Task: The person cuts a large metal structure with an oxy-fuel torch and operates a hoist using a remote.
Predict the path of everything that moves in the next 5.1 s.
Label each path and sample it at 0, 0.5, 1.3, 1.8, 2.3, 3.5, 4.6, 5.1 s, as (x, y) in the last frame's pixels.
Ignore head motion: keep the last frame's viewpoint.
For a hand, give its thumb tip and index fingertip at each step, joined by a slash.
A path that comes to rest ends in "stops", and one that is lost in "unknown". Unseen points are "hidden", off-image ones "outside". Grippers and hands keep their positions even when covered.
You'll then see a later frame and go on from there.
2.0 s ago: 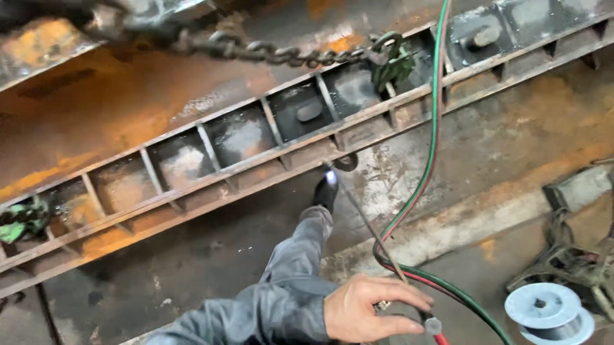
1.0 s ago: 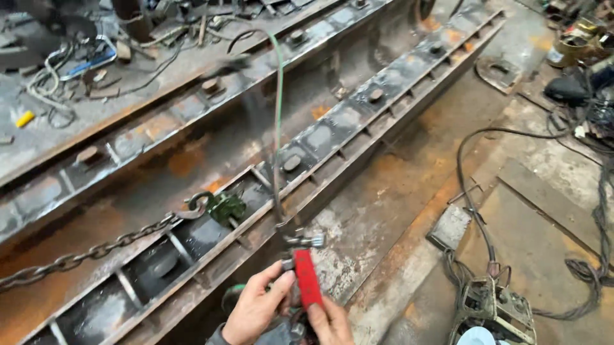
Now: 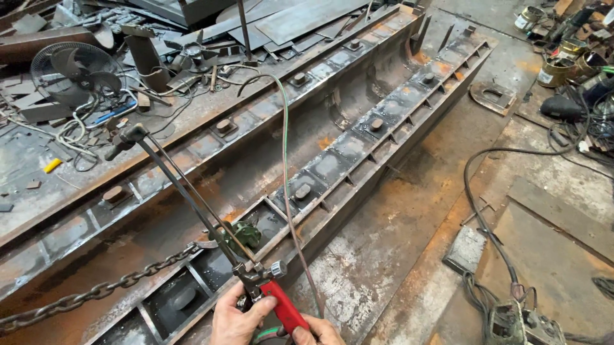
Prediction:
red-handled oxy-fuel cutting torch with hoses: (248, 271) (238, 263) (215, 229) (170, 226) outside (54, 273) (170, 216) (169, 226)
left hand: (269, 301)/(269, 286) (246, 285)/(255, 276) (222, 235)/(233, 237) (184, 231)/(199, 241) outside (57, 256)/(65, 260) unknown
right hand: (299, 330)/(291, 321) (290, 322)/(280, 321) unknown

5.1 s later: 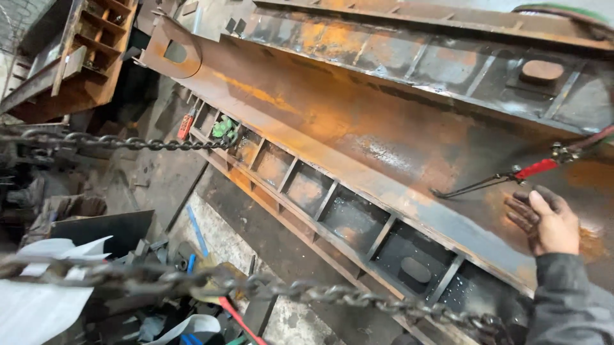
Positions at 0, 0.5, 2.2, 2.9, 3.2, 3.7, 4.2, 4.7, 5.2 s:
red hoist remote control: (185, 126) (185, 126) (185, 126) (185, 122) (191, 125) (114, 109) (107, 131) (125, 133) (127, 141)
right hand: (533, 198)/(537, 190) outside (140, 155)/(162, 145) (158, 117)/(174, 113) (169, 122)/(182, 119) (80, 100)/(93, 96) (75, 125)/(91, 125) (143, 147)/(153, 147) (222, 126)/(225, 109)

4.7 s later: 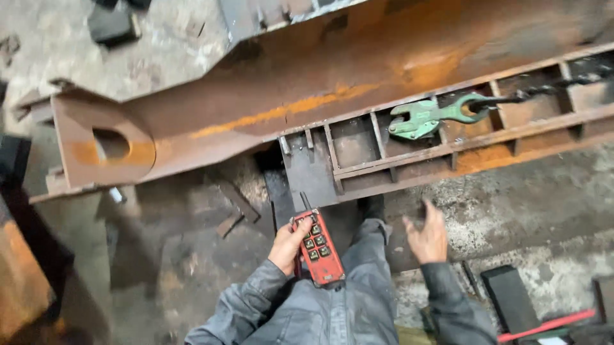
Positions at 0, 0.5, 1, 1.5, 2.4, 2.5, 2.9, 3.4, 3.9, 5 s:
red hoist remote control: (318, 248) (340, 225) (315, 215) (286, 211) (342, 139) (340, 136) (315, 135) (331, 120) (310, 135) (322, 137)
green plate lifting clamp on a chain: (427, 118) (418, 124) (410, 147) (403, 151) (389, 143) (390, 144) (391, 134) (409, 131) (366, 123) (374, 129)
left hand: (307, 225)/(314, 231) (319, 220)/(326, 224) (303, 213)/(311, 219) (280, 205)/(290, 209) (327, 134)/(343, 135) (325, 130)/(339, 133) (309, 127)/(317, 131) (335, 118)/(340, 120) (311, 133)/(310, 135) (332, 141)/(334, 142)
right hand: (404, 222)/(425, 204) (440, 118)/(421, 99) (430, 160)/(434, 157) (421, 149)/(431, 146) (402, 151)/(415, 139) (406, 150)/(418, 138) (416, 140)/(408, 115) (446, 132)/(458, 127) (389, 127)/(392, 122) (407, 138)/(407, 126)

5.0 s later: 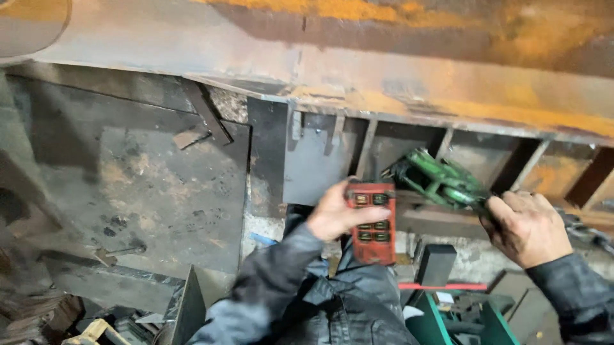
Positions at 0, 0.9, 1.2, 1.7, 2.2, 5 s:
red hoist remote control: (372, 222) (398, 231) (398, 226) (518, 297) (546, 311) outside
green plate lifting clamp on a chain: (441, 181) (443, 192) (454, 196) (460, 189) (466, 198) (455, 238)
left hand: (382, 218)/(379, 200) (402, 214)/(401, 203) (399, 206)/(398, 202) (541, 294)/(512, 263) (565, 309)/(528, 271) outside
right hand: (481, 235)/(494, 225) (459, 220)/(463, 216) (485, 220)/(477, 184) (469, 199)/(479, 193) (487, 245)/(447, 210) unknown

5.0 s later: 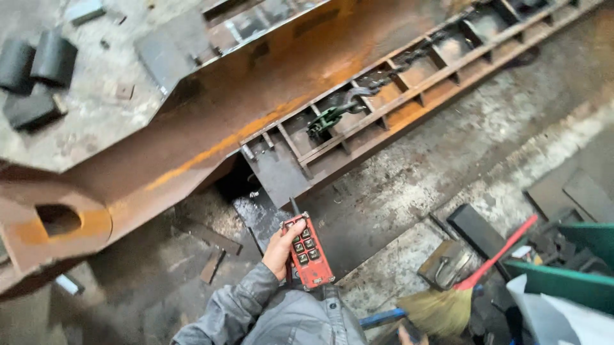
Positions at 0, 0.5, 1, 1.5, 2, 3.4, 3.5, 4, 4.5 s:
red hoist remote control: (307, 252) (305, 241) (302, 239) (301, 239) (301, 240) (304, 238) (304, 238) (304, 235) (298, 224)
left hand: (302, 223)/(307, 229) (305, 211)/(311, 208) (300, 210)/(306, 213) (299, 209)/(303, 215) (299, 211)/(304, 217) (301, 210)/(305, 215) (301, 209)/(305, 216) (299, 207)/(303, 214) (292, 200)/(296, 203)

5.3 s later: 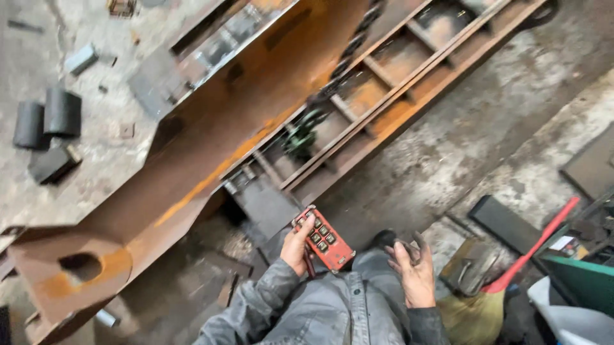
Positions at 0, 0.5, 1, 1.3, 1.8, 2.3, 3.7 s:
red hoist remote control: (323, 239) (465, 187) (605, 73) outside outside outside outside
left hand: (313, 219)/(320, 223) (453, 161)/(455, 169) (596, 47)/(592, 59) outside outside outside outside
right hand: (401, 246)/(417, 232) (576, 205)/(582, 199) outside outside outside outside outside

